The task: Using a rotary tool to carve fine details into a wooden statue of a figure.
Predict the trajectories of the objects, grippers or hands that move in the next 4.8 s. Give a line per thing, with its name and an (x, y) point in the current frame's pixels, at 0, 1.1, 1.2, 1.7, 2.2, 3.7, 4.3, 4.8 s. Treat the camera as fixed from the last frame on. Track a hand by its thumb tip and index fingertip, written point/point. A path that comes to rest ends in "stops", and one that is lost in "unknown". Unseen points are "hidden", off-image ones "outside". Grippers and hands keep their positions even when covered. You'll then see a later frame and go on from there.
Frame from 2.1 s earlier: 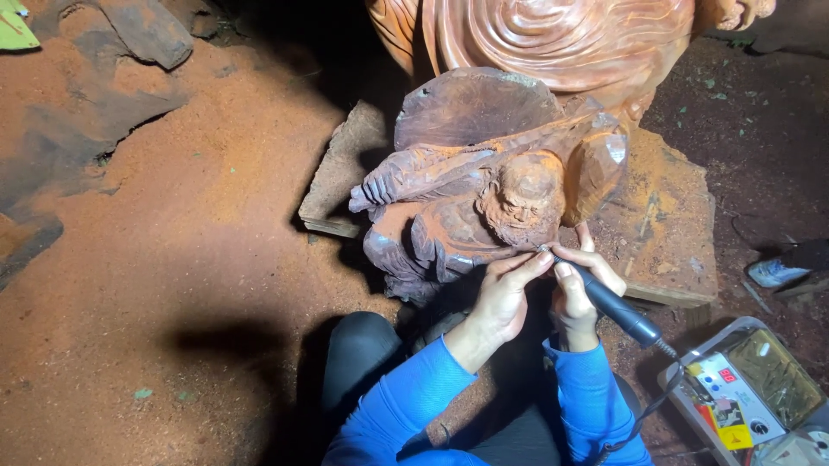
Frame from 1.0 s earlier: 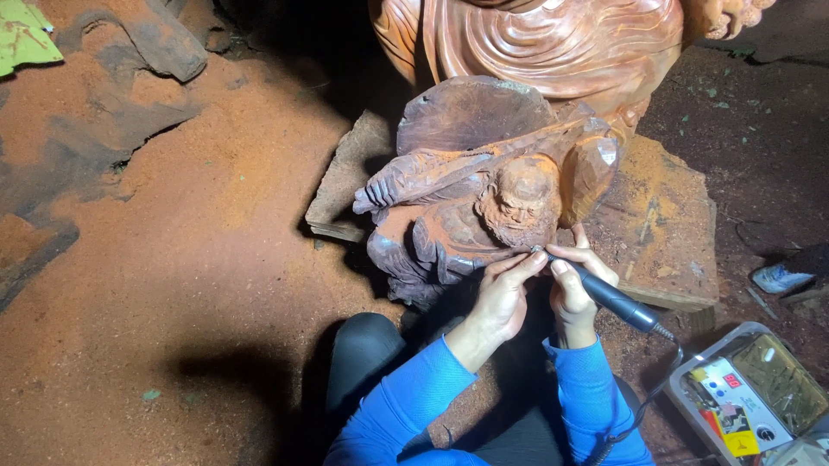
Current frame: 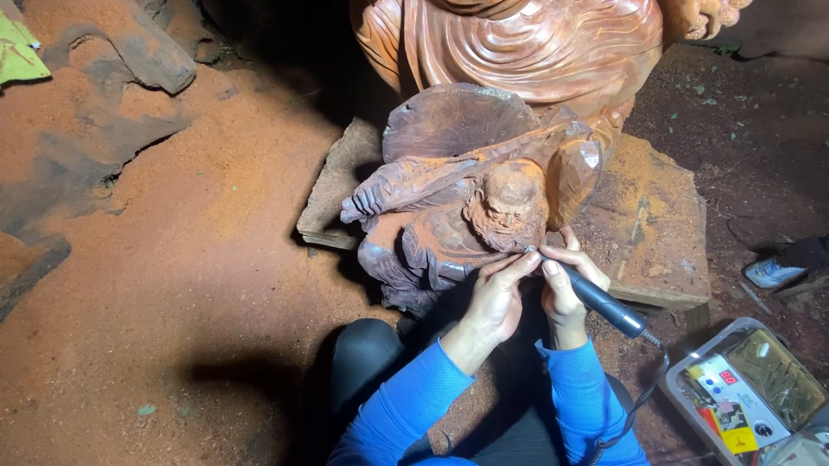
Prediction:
black corded rotary carving tool: (596, 299) (608, 304) (607, 304) (607, 306) (599, 305) (595, 314) (633, 309) (603, 283)
left hand: (538, 250)/(538, 248) (555, 260)/(558, 257) (558, 258)/(561, 254) (561, 260)/(562, 255) (554, 256)/(555, 252) (564, 271)/(574, 270) (583, 263)/(581, 275) (557, 233)/(561, 233)
right hand: (547, 262)/(547, 252) (567, 277)/(560, 258) (570, 276)/(559, 257) (572, 282)/(559, 260) (596, 310)/(581, 261) (718, 397)/(736, 391) (612, 288)/(592, 258) (567, 247)/(567, 231)

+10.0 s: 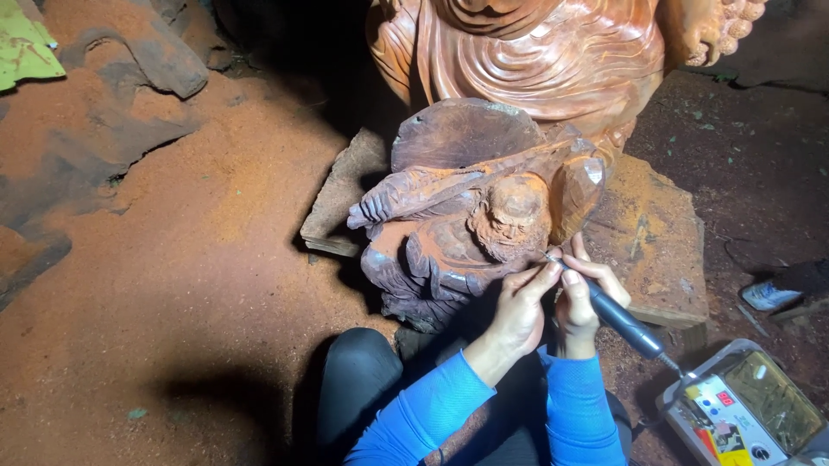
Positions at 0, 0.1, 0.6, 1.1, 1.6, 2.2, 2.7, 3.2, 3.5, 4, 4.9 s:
black corded rotary carving tool: (611, 312) (606, 313) (598, 311) (605, 310) (604, 308) (605, 305) (621, 315) (582, 335) (564, 335) (599, 322) (599, 314)
left hand: (560, 262)/(563, 255) (554, 260)/(558, 252) (547, 255)/(556, 258) (553, 255)/(560, 258) (552, 254)/(558, 255) (554, 252)/(558, 252) (571, 264)/(578, 261) (532, 278)/(542, 281) (525, 272)/(531, 279) (551, 264)/(559, 262) (552, 257)/(557, 260)
right hand: (570, 272)/(568, 262) (561, 270)/(562, 260) (550, 265)/(557, 255) (557, 263)/(560, 255) (554, 260)/(559, 254) (557, 261)/(560, 252) (580, 274)/(576, 260) (537, 287)/(538, 273) (524, 286)/(528, 274) (560, 275)/(555, 268) (558, 267)/(556, 261)

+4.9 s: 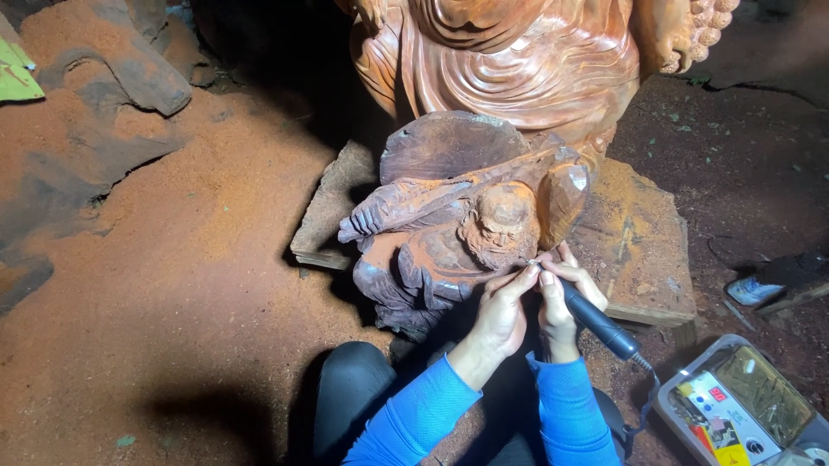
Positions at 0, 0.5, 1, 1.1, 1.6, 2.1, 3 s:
black corded rotary carving tool: (591, 316) (597, 311) (596, 306) (596, 305) (601, 298) (606, 295) (676, 325)
left hand: (542, 262)/(547, 264) (545, 263)/(549, 259) (543, 259)/(547, 255) (544, 260)/(547, 255) (548, 254)/(551, 253) (549, 252)/(553, 253) (541, 346)/(552, 335)
right hand: (548, 270)/(546, 265) (550, 267)/(552, 262) (548, 264)/(550, 258) (550, 263)/(551, 257) (554, 260)/(555, 253) (561, 255)/(560, 250) (675, 294)/(669, 268)

